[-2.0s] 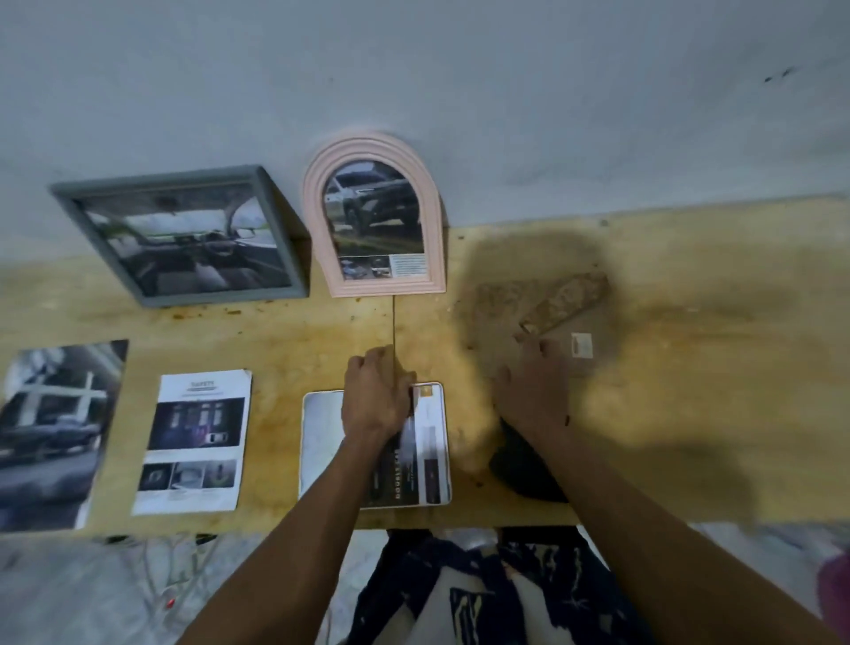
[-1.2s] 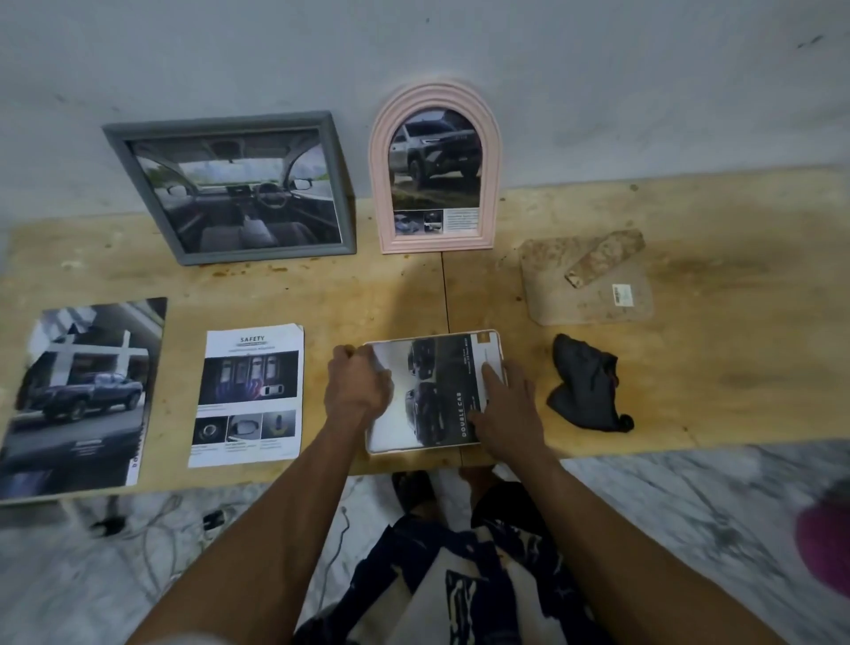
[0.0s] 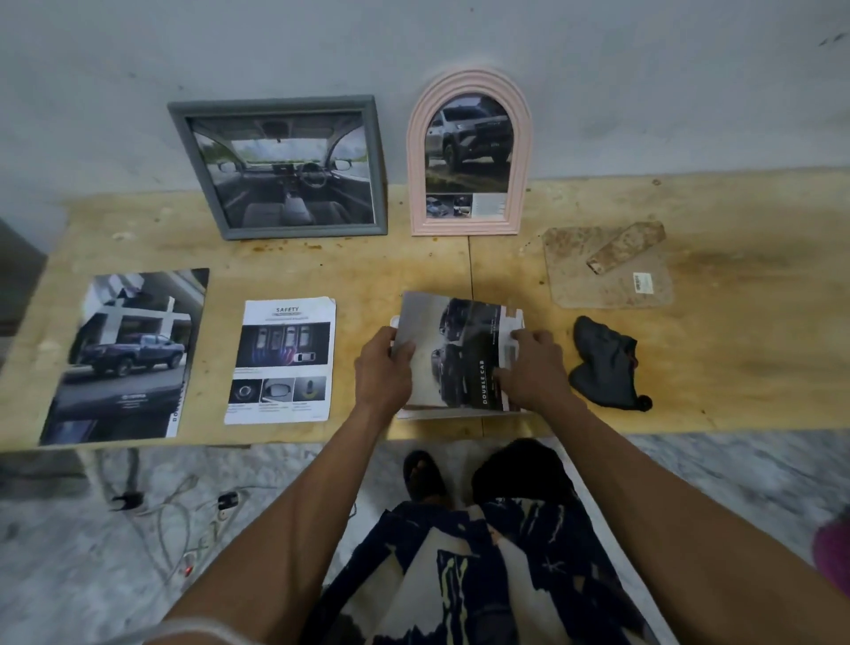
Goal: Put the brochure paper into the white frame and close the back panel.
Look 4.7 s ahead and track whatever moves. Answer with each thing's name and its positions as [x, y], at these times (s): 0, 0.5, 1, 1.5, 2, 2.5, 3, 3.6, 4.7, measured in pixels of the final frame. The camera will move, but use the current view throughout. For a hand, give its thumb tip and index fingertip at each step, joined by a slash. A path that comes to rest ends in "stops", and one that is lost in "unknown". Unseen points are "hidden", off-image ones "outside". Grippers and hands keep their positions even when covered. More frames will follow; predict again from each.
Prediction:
Double Cab brochure with two dark trucks: [454, 352] [442, 370] [384, 381] [222, 358] [119, 366] [152, 365] [146, 364] [133, 362] [133, 362]
Safety brochure with yellow truck on reverse: [282, 359] [282, 359] [282, 359] [282, 359] [282, 359] [282, 359] [282, 359] [277, 357] [300, 345]
left hand: [406, 341]/[405, 344] [396, 335]/[388, 337] [360, 415]/[341, 404] [181, 369]/[151, 359] [57, 377]/[48, 355] [88, 367]/[81, 355] [112, 357]/[96, 341] [239, 369]/[219, 353] [254, 317]/[225, 314]
right hand: [496, 369]/[515, 337] [463, 314]/[461, 313] [430, 354]/[424, 358] [264, 359]/[261, 350] [141, 363]/[134, 355] [168, 366]/[168, 351] [185, 349]/[196, 340] [311, 368]/[320, 359] [333, 345]/[324, 329]

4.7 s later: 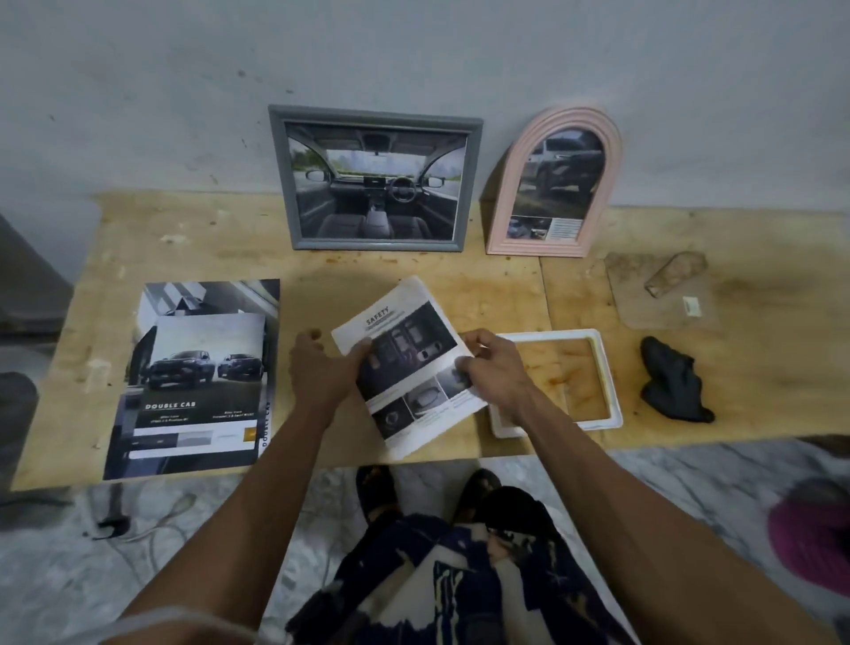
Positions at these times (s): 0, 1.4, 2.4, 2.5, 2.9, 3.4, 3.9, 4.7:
Safety brochure with yellow truck on reverse: [409, 366] [536, 387] [528, 383] [528, 383] [527, 386] [496, 387] stops
brown back panel with stand: [661, 290] [661, 290] [661, 290] [661, 290] [661, 290] [661, 290] [654, 292] [644, 289]
left hand: [369, 339]/[322, 332] [540, 401]/[498, 374] [525, 408]/[491, 362] [527, 411]/[491, 363] [532, 384]/[489, 354] [644, 311]/[604, 290] [667, 288]/[622, 284] [653, 286]/[611, 277]
right hand: [461, 369]/[454, 353] [624, 382]/[618, 362] [590, 383]/[596, 351] [589, 387]/[596, 351] [592, 373]/[604, 347] [696, 307]/[699, 294] [711, 281]/[712, 281] [700, 263]/[696, 278]

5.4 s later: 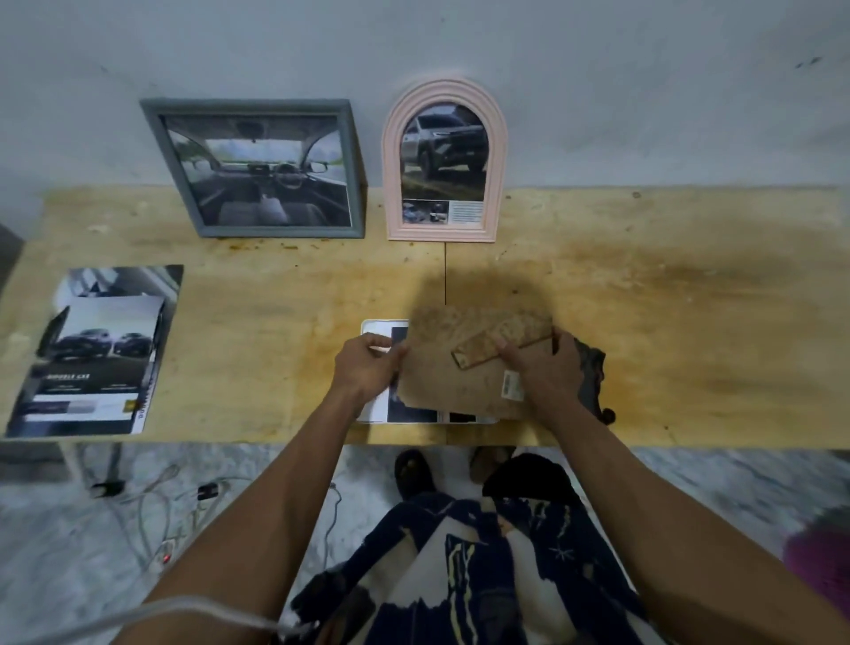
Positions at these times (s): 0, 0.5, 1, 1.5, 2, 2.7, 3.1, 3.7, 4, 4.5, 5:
white picture frame: [428, 371] [428, 371] [428, 371] [428, 371] [428, 371] [428, 371] [428, 371] [426, 370] [424, 370] [419, 349] [428, 275]
Safety brochure with yellow truck on reverse: [388, 371] [388, 371] [388, 371] hidden hidden hidden hidden hidden hidden hidden [431, 273]
brown back panel with stand: [475, 362] [480, 374] [451, 368] [434, 369] [426, 371] [425, 370] [425, 370] [426, 370] [424, 370] [419, 349] hidden
left hand: [411, 343]/[392, 350] [365, 377]/[361, 371] [365, 378]/[360, 370] [360, 378]/[362, 375] [390, 374]/[364, 375] [420, 410]/[380, 360] [401, 421]/[382, 352] [394, 395]/[362, 353] [390, 393]/[366, 370] [372, 341]/[360, 346] [356, 256]/[360, 267]
right hand: [495, 330]/[546, 326] [497, 346]/[547, 335] [467, 342]/[516, 326] [454, 349]/[499, 329] [445, 364]/[493, 330] [441, 399]/[465, 339] [457, 409]/[464, 343] [454, 408]/[451, 348] [447, 412]/[451, 347] [435, 401]/[432, 362] [491, 274]/[479, 274]

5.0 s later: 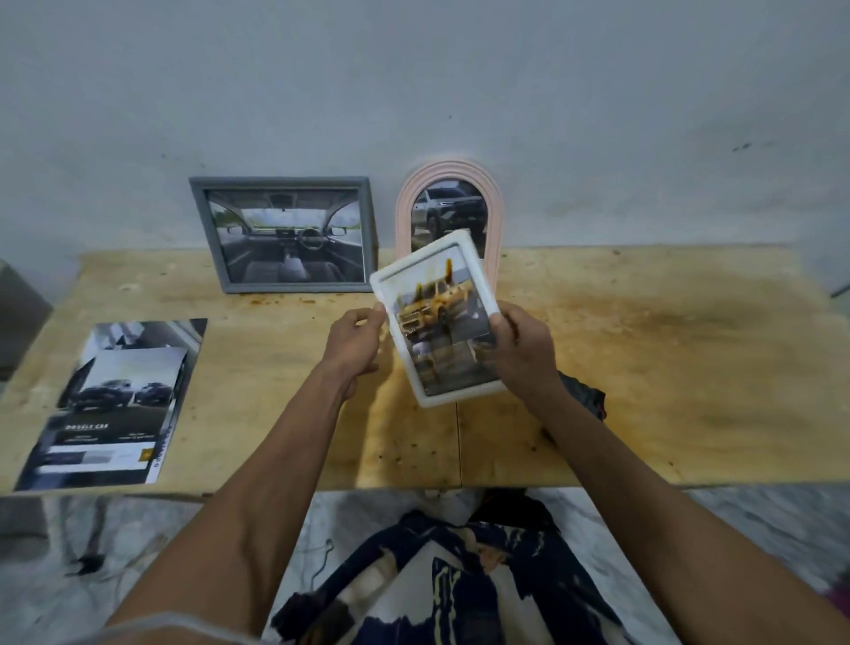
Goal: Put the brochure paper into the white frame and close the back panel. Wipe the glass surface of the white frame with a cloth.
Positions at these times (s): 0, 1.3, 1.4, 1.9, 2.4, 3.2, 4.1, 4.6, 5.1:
white picture frame: [442, 318] [451, 406] stops
Safety brochure with yellow truck on reverse: [442, 318] [451, 406] stops
black cloth: [583, 400] [583, 400] [583, 400] [578, 398] [530, 377] [482, 362] [435, 373] [438, 394] [471, 397]
left hand: [379, 302]/[381, 313] [408, 412]/[404, 401] [408, 414]/[404, 403] [406, 403]/[397, 397] [398, 398]/[387, 381] [401, 402]/[394, 382] stops
right hand: [500, 314]/[488, 316] [499, 415]/[490, 420] [501, 414]/[493, 418] [555, 398]/[568, 380] [533, 368]/[535, 357] [466, 378]/[477, 349] [422, 377]/[420, 358] [431, 408]/[421, 400] [474, 417]/[466, 387]

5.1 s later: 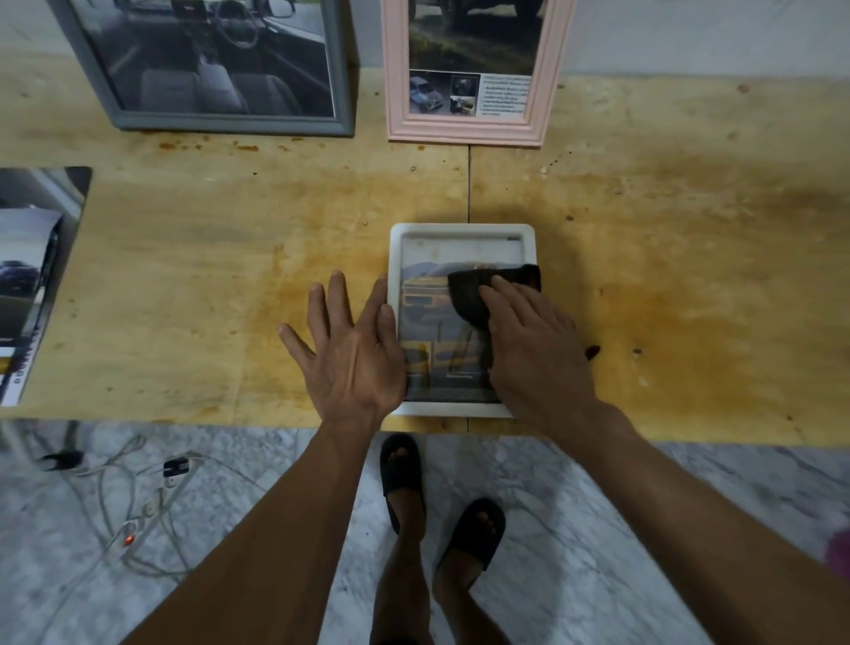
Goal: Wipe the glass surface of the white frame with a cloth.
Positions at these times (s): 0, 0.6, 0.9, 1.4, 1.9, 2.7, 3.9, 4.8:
black cloth: [497, 303] [461, 322] [438, 341] [473, 342] [438, 369] [493, 385] [500, 274] [504, 287]
right hand: [497, 335]/[487, 290] [436, 347]/[444, 293] [427, 369]/[404, 337] [494, 371]/[465, 346] [424, 392]/[404, 378] [501, 393]/[498, 392] [505, 287]/[513, 260] [503, 287]/[511, 268]

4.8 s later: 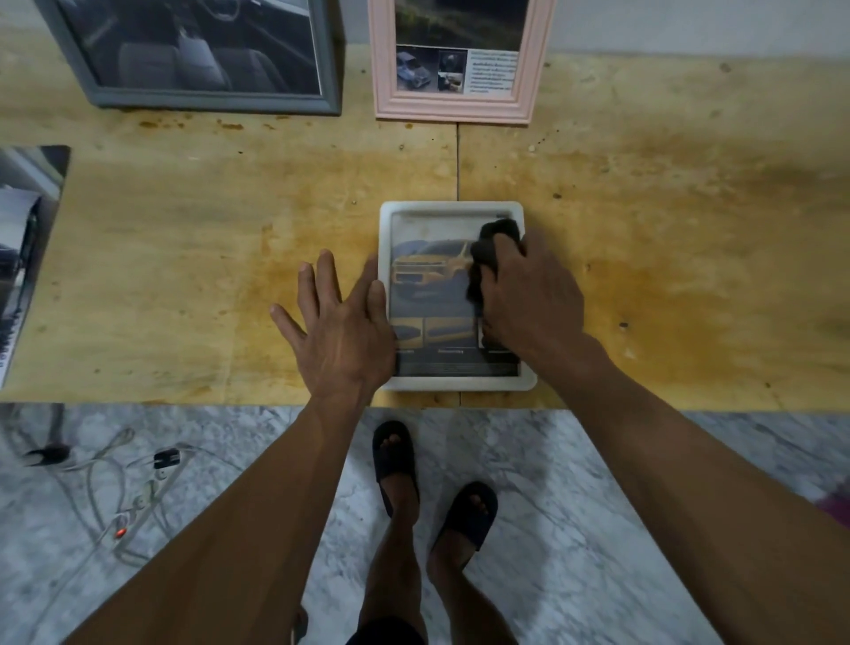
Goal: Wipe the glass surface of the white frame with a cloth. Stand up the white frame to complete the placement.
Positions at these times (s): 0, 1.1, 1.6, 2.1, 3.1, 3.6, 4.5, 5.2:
white picture frame: [456, 294] [456, 294] [456, 294] [456, 294] [456, 294] [457, 285] outside outside
Safety brochure with yellow truck on reverse: [456, 294] [456, 294] [456, 294] [456, 294] [456, 294] [457, 285] outside outside
black cloth: [494, 263] [410, 341] [472, 345] [501, 326] [603, 281] [607, 332] stops
left hand: [372, 284]/[371, 259] [378, 283]/[376, 261] [374, 284]/[372, 260] [375, 284]/[371, 259] [376, 285]/[374, 263] [376, 258]/[405, 244] outside outside
right hand: [493, 263]/[500, 244] [388, 340]/[392, 336] [475, 369]/[485, 356] [511, 348]/[523, 335] [573, 315]/[575, 295] [525, 297]/[527, 285] outside outside

